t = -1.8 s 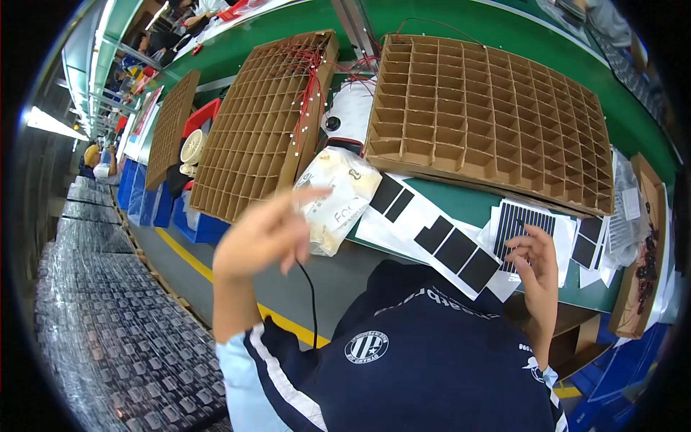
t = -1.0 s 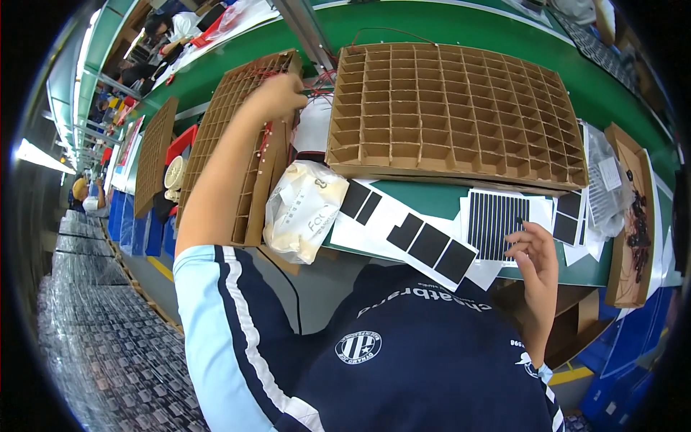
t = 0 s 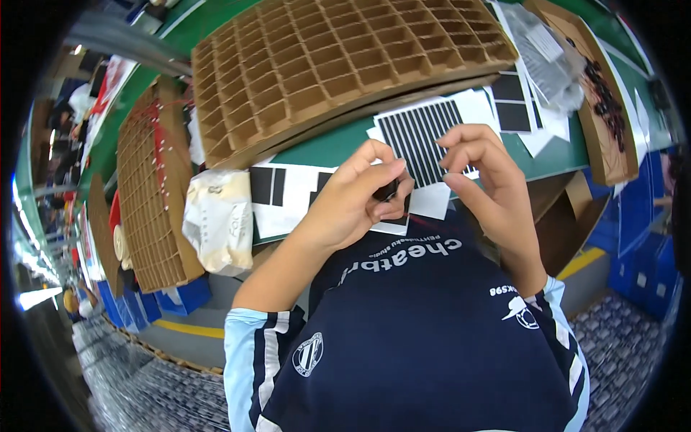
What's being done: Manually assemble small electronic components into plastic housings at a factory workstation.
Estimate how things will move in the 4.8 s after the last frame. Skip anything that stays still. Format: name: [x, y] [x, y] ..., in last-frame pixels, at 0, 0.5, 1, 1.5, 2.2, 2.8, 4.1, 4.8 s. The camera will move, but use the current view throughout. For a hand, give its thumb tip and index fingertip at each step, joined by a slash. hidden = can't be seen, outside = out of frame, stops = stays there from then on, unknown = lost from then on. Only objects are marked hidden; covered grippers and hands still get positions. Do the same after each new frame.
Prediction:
small round black speaker with red wire: [385, 190] [397, 166] [386, 169] [406, 152] [422, 139] [448, 149] [424, 149] [415, 128]
thin black foam strip: hidden hidden hidden hidden hidden [547, 130] [434, 136] [438, 140]
left hand: [390, 160]/[393, 166] [385, 141]/[401, 136] [378, 150]/[392, 134] [432, 160]/[426, 148] [435, 151]/[436, 133] [454, 155]/[455, 145] [408, 132]/[422, 131] [414, 118]/[415, 112]
right hand: [449, 181]/[456, 170] [422, 167]/[421, 162] [406, 172]/[409, 163] [466, 116]/[465, 105] [455, 108]/[465, 90] [573, 130]/[571, 120] [441, 156]/[437, 134] [430, 150]/[439, 129]

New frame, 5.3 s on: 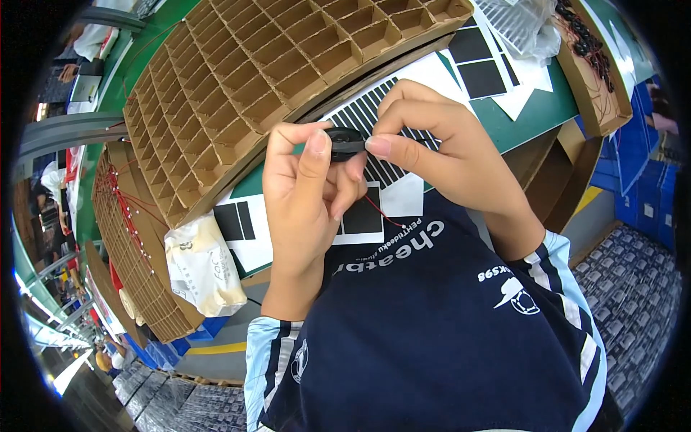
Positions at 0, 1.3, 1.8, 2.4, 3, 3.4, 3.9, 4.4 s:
small round black speaker with red wire: [343, 144] [348, 158] [354, 155] [364, 178] [386, 179] [388, 187] [392, 174] [360, 166]
thin black foam strip: [351, 147] [349, 167] [356, 162] [391, 160] hidden hidden hidden hidden
left hand: [314, 134]/[325, 129] [315, 141]/[340, 135] [320, 137]/[351, 139] [319, 178]/[341, 153] [387, 206]/[369, 161] [387, 204]/[324, 128] [363, 151]/[366, 122] [319, 126]/[351, 107]
right hand: [376, 152]/[384, 148] [374, 170]/[392, 161] [381, 166]/[397, 155] [399, 170]/[385, 161] [395, 126]/[379, 153] [384, 120]/[364, 165] [388, 119]/[360, 174] [386, 136]/[346, 140]

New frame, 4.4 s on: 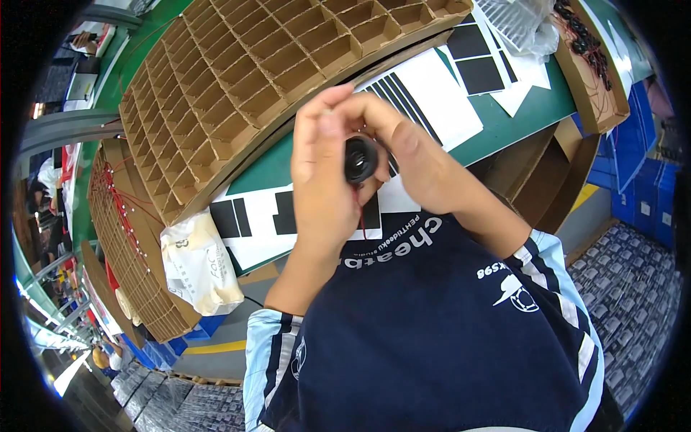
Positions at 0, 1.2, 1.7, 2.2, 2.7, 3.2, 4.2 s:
bunch of small black speakers with red wires: hidden hidden hidden hidden [107, 216] [114, 66] [368, 164]
left hand: [318, 118]/[350, 100] [102, 218]/[108, 225] [113, 185]/[115, 191] [80, 213]/[78, 207] [85, 208]/[93, 211] [45, 124]/[86, 118] [366, 155]/[380, 137]

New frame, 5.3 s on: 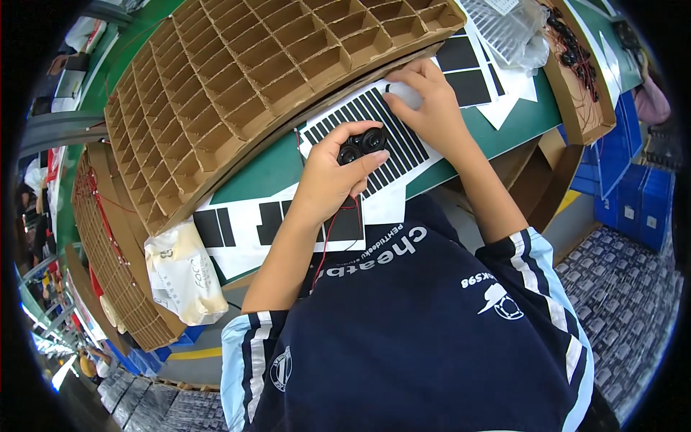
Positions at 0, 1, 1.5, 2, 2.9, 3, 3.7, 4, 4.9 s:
bunch of small black speakers with red wires: [362, 145] [365, 167] [373, 180] [373, 193] [360, 183] [361, 186] [359, 173] [362, 184] [366, 194]
thin black foam strip: [389, 89] [418, 117] [396, 141] [415, 122] [383, 163] [381, 166] [395, 163] [401, 162] [375, 184]
left hand: [386, 157]/[381, 133] [359, 175]/[383, 150] [358, 162]/[377, 148] [367, 177]/[360, 128] [346, 146]/[355, 153] [349, 149]/[357, 156] [379, 172]/[350, 151] [356, 158]/[349, 146] [336, 144]/[381, 159]
right hand: [396, 94]/[400, 82] [420, 170]/[415, 111] [400, 186]/[392, 127] [410, 155]/[416, 112] [407, 172]/[408, 162] [406, 171]/[406, 165] [395, 186]/[400, 166] [391, 174]/[411, 150] [401, 185]/[415, 174]

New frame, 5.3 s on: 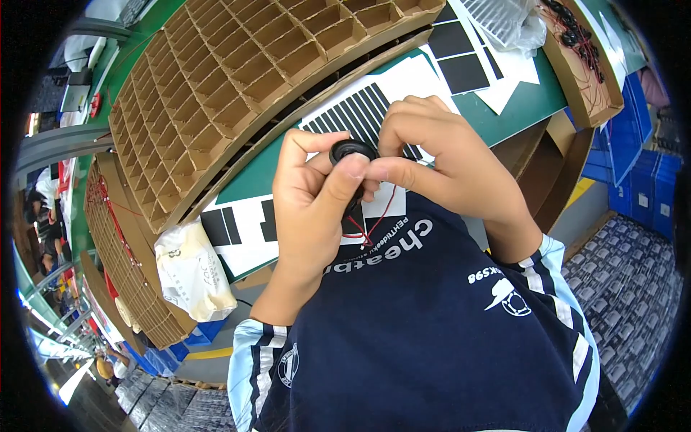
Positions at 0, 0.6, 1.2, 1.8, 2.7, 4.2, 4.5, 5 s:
bunch of small black speakers with red wires: [351, 173] [353, 180] [349, 184] [368, 215] [368, 218] [376, 211] [370, 202] [366, 194]
left hand: [333, 145]/[343, 139] [337, 143]/[357, 148] [315, 168]/[348, 154] [321, 224]/[363, 170] [326, 225]/[354, 168] [411, 242]/[357, 141] [410, 226]/[363, 164] [389, 216]/[356, 171]
right hand: [377, 170]/[403, 166] [377, 167]/[402, 158] [388, 169]/[399, 165] [400, 190]/[396, 180] [404, 170]/[389, 159] [377, 167]/[351, 215] [388, 149]/[342, 187] [382, 150]/[337, 177]

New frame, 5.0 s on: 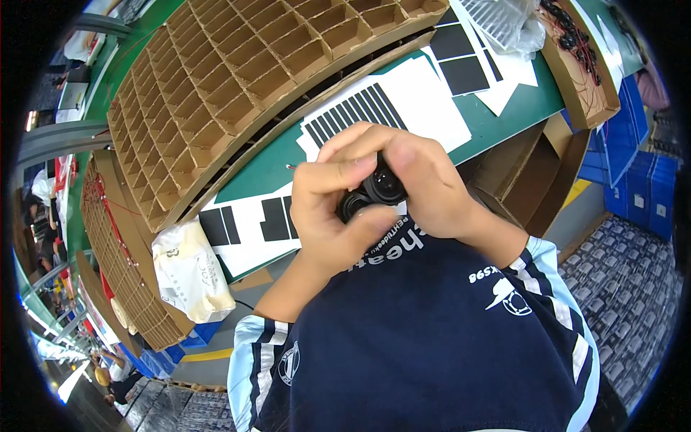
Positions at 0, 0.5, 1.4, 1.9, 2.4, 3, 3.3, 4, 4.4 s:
bunch of small black speakers with red wires: [374, 190] [377, 183] [372, 180] [299, 186] [153, 331] [186, 262] [203, 260] [225, 268] [242, 247]
left hand: [395, 212]/[363, 167] [351, 171]/[351, 161] [348, 146]/[354, 120] [282, 177]/[296, 137] [122, 343]/[141, 307] [164, 258]/[172, 224] [186, 247]/[190, 219] [190, 263]/[218, 230] [242, 251]/[244, 216]
right hand: [391, 145]/[343, 173] [371, 226]/[344, 162] [369, 204]/[350, 134] [347, 188]/[323, 112] [270, 221]/[267, 218] [268, 224]/[259, 221] [270, 225]/[264, 219] [274, 239]/[261, 218] [263, 211]/[261, 203]

